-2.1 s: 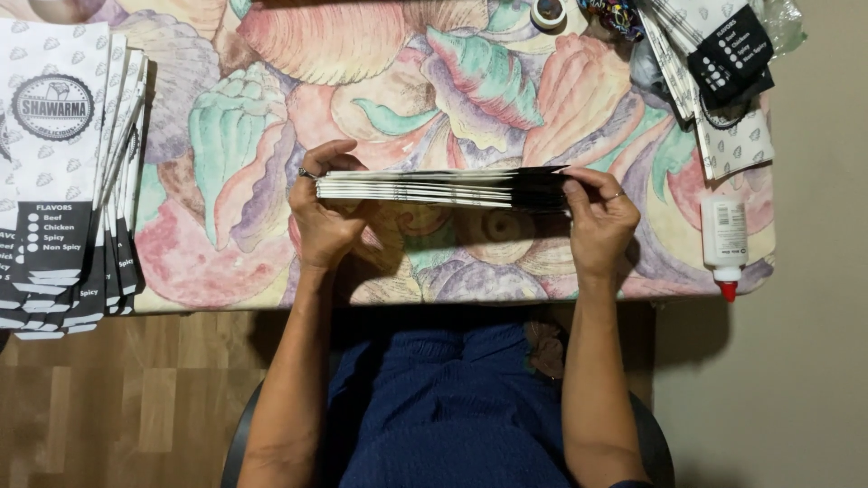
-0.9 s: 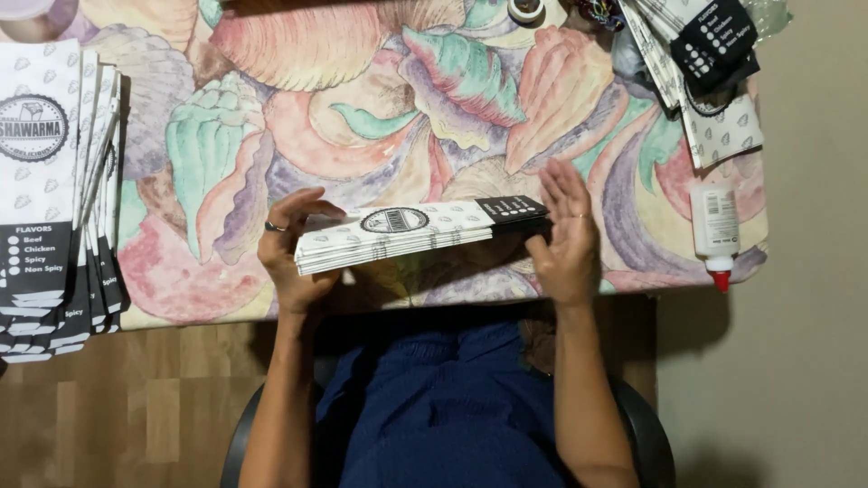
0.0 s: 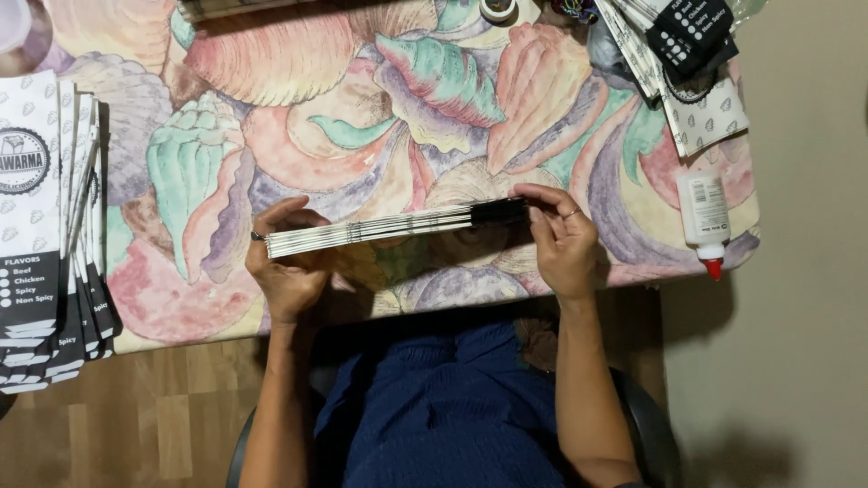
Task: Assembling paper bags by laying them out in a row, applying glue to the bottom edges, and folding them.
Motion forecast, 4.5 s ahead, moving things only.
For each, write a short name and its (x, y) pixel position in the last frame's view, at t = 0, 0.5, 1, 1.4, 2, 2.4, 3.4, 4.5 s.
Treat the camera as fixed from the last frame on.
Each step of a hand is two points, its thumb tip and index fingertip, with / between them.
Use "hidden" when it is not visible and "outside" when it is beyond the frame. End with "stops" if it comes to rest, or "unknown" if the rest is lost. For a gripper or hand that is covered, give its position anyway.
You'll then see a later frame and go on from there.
right hand: (529, 211)/(521, 188) (536, 198)/(530, 196) (523, 206)/(528, 187) (525, 206)/(523, 189) (514, 219)/(524, 189) (525, 204)/(525, 180) (534, 215)/(527, 212) (530, 226)/(539, 202)

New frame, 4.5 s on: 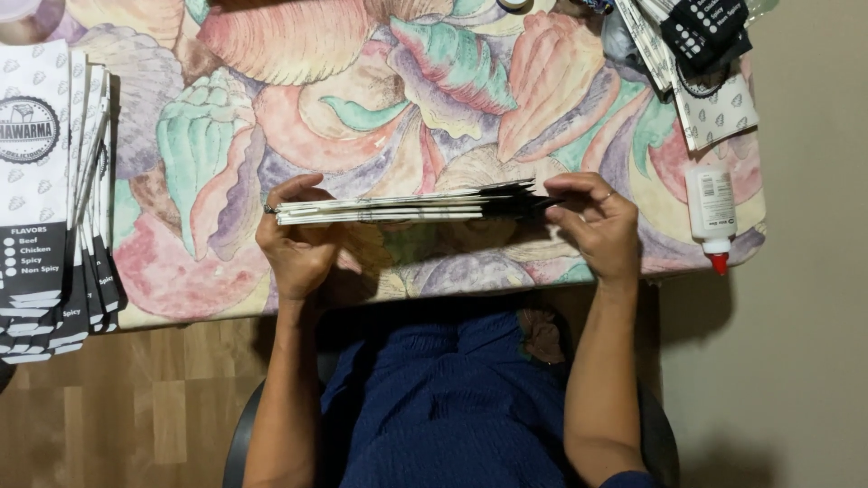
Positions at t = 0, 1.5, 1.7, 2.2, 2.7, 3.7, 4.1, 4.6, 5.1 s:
stack of black-and-white shawarma paper bags: (407, 207) (408, 209) (408, 215) (410, 217) (407, 221) (389, 350) (466, 457) (471, 348) (463, 331)
left hand: (346, 215)/(316, 179) (351, 217)/(319, 188) (357, 225)/(314, 188) (352, 227)/(322, 191) (343, 224)/(320, 193) (574, 383)/(564, 385) (560, 430)/(564, 410) (498, 322)/(481, 319) (484, 297)/(477, 292)
right hand: (540, 212)/(550, 188) (523, 231)/(530, 182) (522, 225)/(538, 169) (532, 224)/(540, 204) (518, 229)/(551, 178) (567, 359)/(578, 349) (549, 408)/(558, 390) (532, 335)/(523, 288) (514, 296)/(509, 280)

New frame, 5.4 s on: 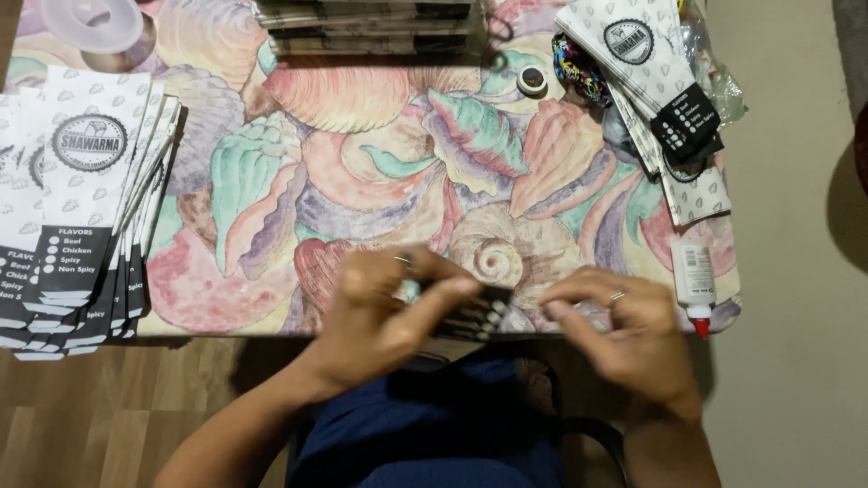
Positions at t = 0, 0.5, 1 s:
stack of black-and-white shawarma paper bags: (461, 325) (482, 343) (491, 325)
left hand: (480, 291)/(474, 287) (490, 305)/(474, 313) (481, 353)/(470, 249)
right hand: (545, 308)/(539, 302) (517, 320)/(518, 309) (548, 299)/(536, 257)

